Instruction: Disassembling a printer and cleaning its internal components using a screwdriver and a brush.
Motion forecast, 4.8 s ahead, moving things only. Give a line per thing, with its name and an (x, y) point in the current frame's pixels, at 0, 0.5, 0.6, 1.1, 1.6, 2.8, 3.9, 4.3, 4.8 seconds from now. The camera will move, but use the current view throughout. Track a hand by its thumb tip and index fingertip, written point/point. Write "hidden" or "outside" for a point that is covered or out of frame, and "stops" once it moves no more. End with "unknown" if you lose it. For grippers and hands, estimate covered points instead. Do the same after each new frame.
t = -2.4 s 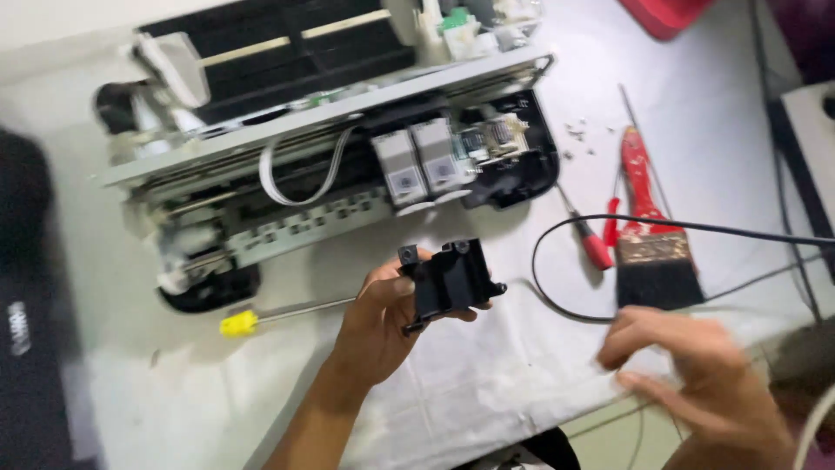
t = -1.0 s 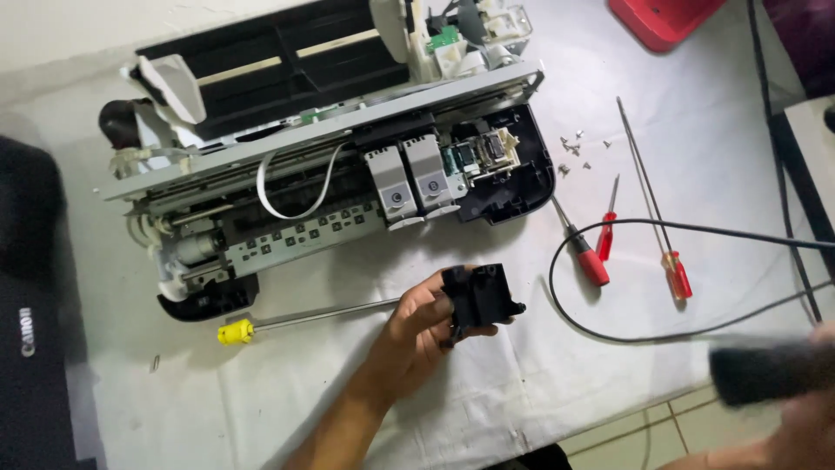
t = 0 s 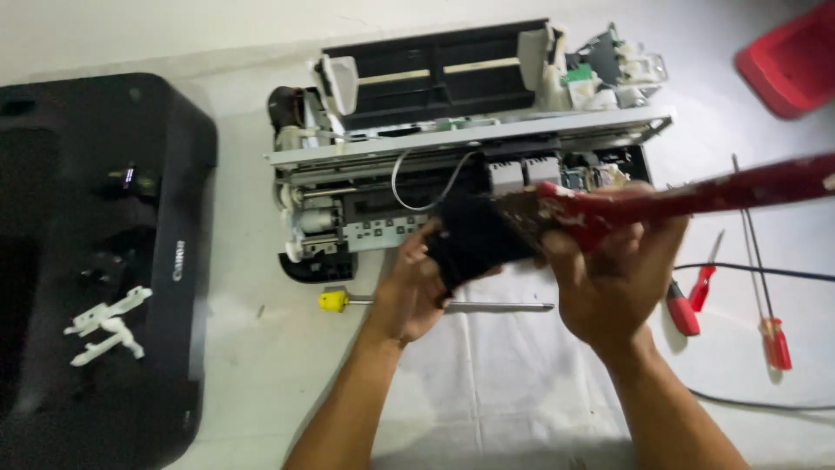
red-handled paintbrush: (607, 213) (623, 243) (578, 244) (581, 240) (623, 230) (644, 272) (617, 272) (615, 260) (628, 271)
left hand: (442, 260)/(461, 220) (436, 286)/(455, 215) (435, 279)/(454, 215) (429, 281)/(457, 217) (438, 285)/(465, 230) (446, 286)/(463, 227) (422, 272)/(441, 221) (424, 272)/(442, 219) (426, 273)/(447, 225)
right hand: (555, 235)/(618, 197) (584, 257)/(629, 217) (548, 263)/(582, 224) (560, 265)/(574, 217) (585, 255)/(608, 209) (592, 273)/(625, 241) (563, 284)/(577, 252) (558, 266)/(580, 244) (551, 271)/(582, 241)

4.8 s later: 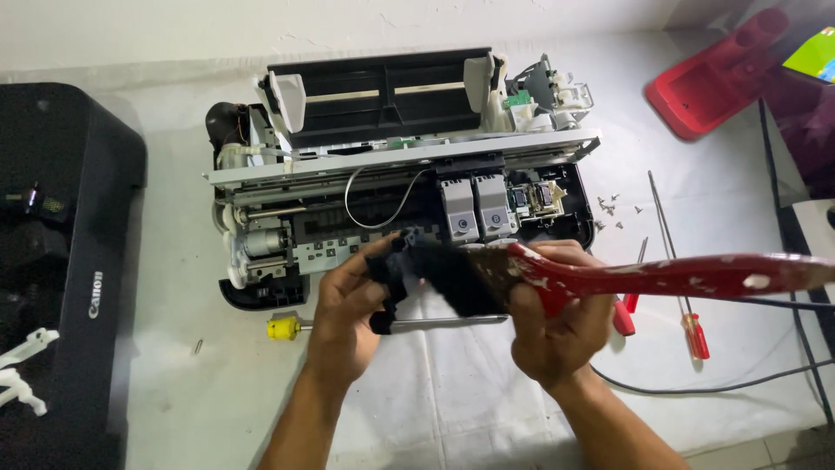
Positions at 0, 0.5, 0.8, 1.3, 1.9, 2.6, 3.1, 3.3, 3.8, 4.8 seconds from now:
small black plastic printer part: (394, 275) (399, 280) (397, 274) (409, 289) (413, 288) (393, 267) (405, 265) (399, 265) (413, 268) (409, 273)
red-handled paintbrush: (574, 279) (561, 269) (584, 270) (575, 236) (542, 224) (545, 223) (571, 225) (528, 235) (526, 230) (535, 207)
left hand: (383, 292)/(402, 243) (391, 290)/(414, 243) (383, 287)/(405, 240) (414, 322)/(400, 245) (425, 313)/(397, 236) (406, 282)/(388, 222) (416, 276)/(382, 223) (415, 285)/(378, 229) (422, 282)/(390, 238) (428, 296)/(368, 226)
right hand: (505, 283)/(532, 253) (503, 277)/(517, 257) (534, 276)/(552, 245) (547, 256)/(549, 232) (515, 240)/(523, 229) (466, 248)/(498, 206) (508, 241)/(532, 215) (504, 246)/(519, 201) (492, 247)/(495, 231) (516, 233)/(516, 207)

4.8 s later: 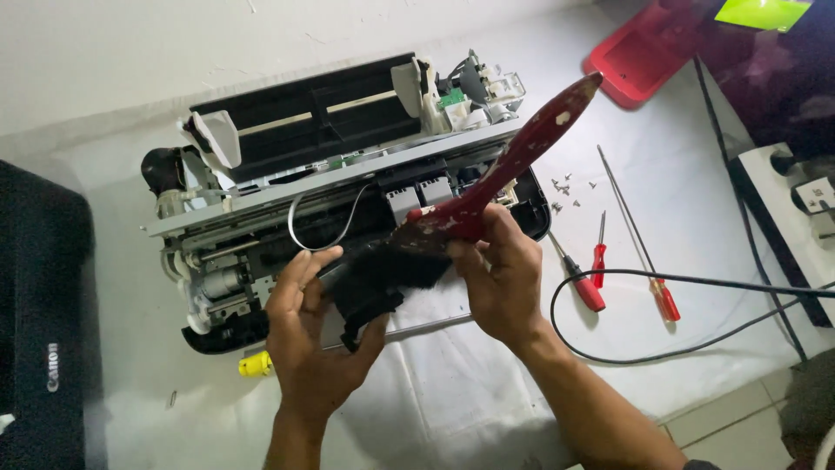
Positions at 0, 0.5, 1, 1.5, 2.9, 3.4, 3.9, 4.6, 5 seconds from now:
small black plastic printer part: (360, 295) (361, 292) (371, 298) (359, 303) (374, 299) (380, 311) (358, 294) (332, 285) (334, 289)
red-handled paintbrush: (470, 209) (464, 209) (464, 200) (460, 203) (524, 207) (495, 248) (466, 233) (497, 220) (484, 268)
left hand: (385, 313)/(307, 257) (385, 314)/(319, 246) (393, 321)/(328, 251) (384, 327)/(289, 262) (395, 335)/(319, 247) (400, 336)/(342, 255) (386, 318)/(316, 245) (354, 307)/(293, 250) (358, 304)/(303, 252)
right hand: (455, 239)/(453, 212) (447, 240)/(451, 211) (449, 239)/(447, 207) (444, 242)/(443, 212) (480, 250)/(497, 224) (447, 262)/(459, 247) (440, 275)/(440, 250) (470, 257)/(476, 232) (458, 254)/(453, 247)

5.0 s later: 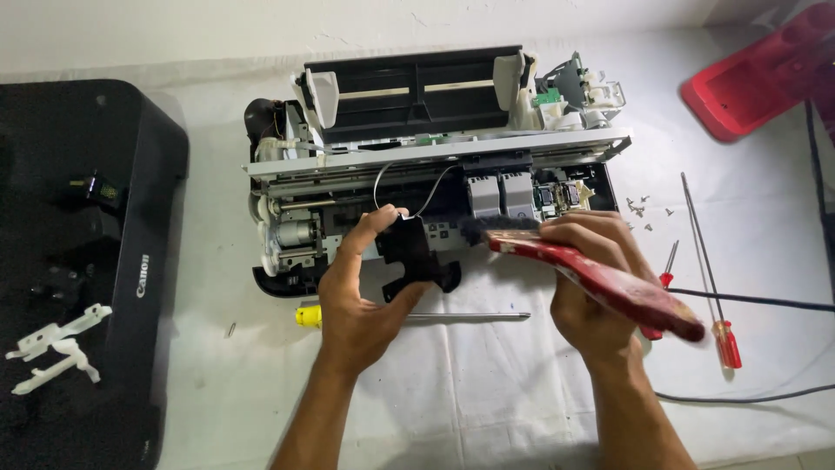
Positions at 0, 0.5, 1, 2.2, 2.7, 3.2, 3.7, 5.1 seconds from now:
small black plastic printer part: (414, 257) (434, 278) (416, 267) (405, 262) (394, 262) (405, 263) (419, 265) (418, 263)
red-handled paintbrush: (574, 265) (598, 247) (577, 271) (510, 272) (542, 275) (551, 260) (554, 319) (579, 261)
left hand: (431, 278)/(394, 216) (456, 296)/(411, 217) (404, 254)/(397, 244) (388, 249)/(380, 283) (393, 256)/(408, 259) (341, 239)/(436, 251) (405, 249)/(443, 252) (375, 244)/(430, 252)
right hand: (551, 246)/(544, 239) (566, 246)/(575, 226) (536, 278)/(539, 252) (486, 305)/(487, 298) (502, 297)/(517, 276) (518, 296)/(533, 266) (485, 305)/(492, 289) (551, 273)/(588, 258)

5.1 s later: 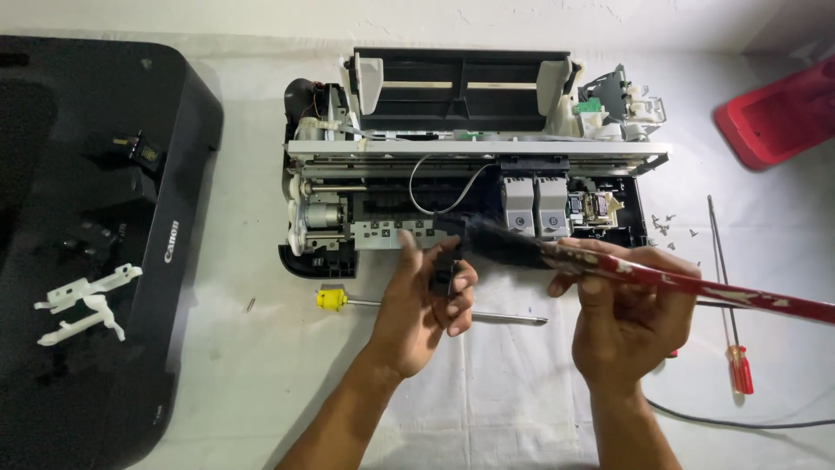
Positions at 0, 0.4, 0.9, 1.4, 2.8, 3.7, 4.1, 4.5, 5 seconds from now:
small black plastic printer part: (447, 257) (433, 245) (448, 231) (459, 234) (466, 249) (453, 259) (442, 258) (429, 258) (445, 262)
red-handled paintbrush: (620, 269) (602, 279) (590, 316) (623, 274) (628, 263) (644, 248) (631, 260) (639, 262) (605, 247)
left hand: (407, 234)/(459, 248) (407, 229)/(460, 270) (418, 237)/(479, 223) (431, 246)/(474, 224) (452, 254)/(467, 253) (452, 272)/(443, 292) (437, 262)/(441, 275) (421, 261)/(424, 269) (442, 264)/(447, 275)
right hand: (591, 277)/(628, 267) (567, 277)/(598, 266) (535, 294)/(550, 281) (594, 267)/(624, 264) (575, 260)/(599, 243) (589, 254)/(616, 239) (574, 275)/(608, 258) (585, 270)/(608, 250) (560, 259)/(582, 247)

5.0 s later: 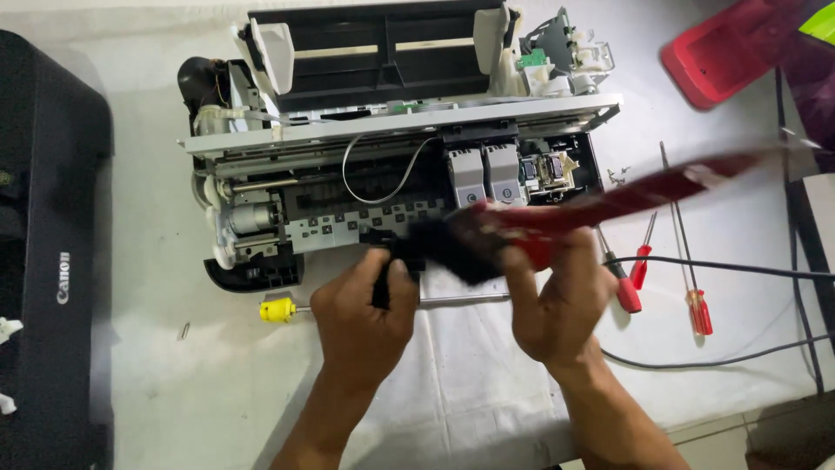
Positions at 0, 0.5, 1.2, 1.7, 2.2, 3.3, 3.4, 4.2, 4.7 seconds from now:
red-handled paintbrush: (561, 223) (575, 228) (600, 229) (610, 233) (557, 225) (556, 230) (577, 234) (570, 235) (585, 240)
left hand: (391, 261)/(399, 271) (376, 262)/(387, 280) (384, 267)/(383, 301) (372, 259)/(377, 289) (384, 262)/(397, 280) (383, 263)/(397, 287) (378, 262)/(389, 280) (382, 263)/(397, 278) (381, 263)/(392, 271)
right hand: (515, 241)/(537, 225) (530, 253)/(553, 237) (563, 251)/(581, 222) (570, 256)/(598, 227) (519, 252)/(546, 238) (515, 260)/(535, 244) (525, 265)/(551, 248) (520, 264)/(545, 231) (531, 265)/(555, 238)

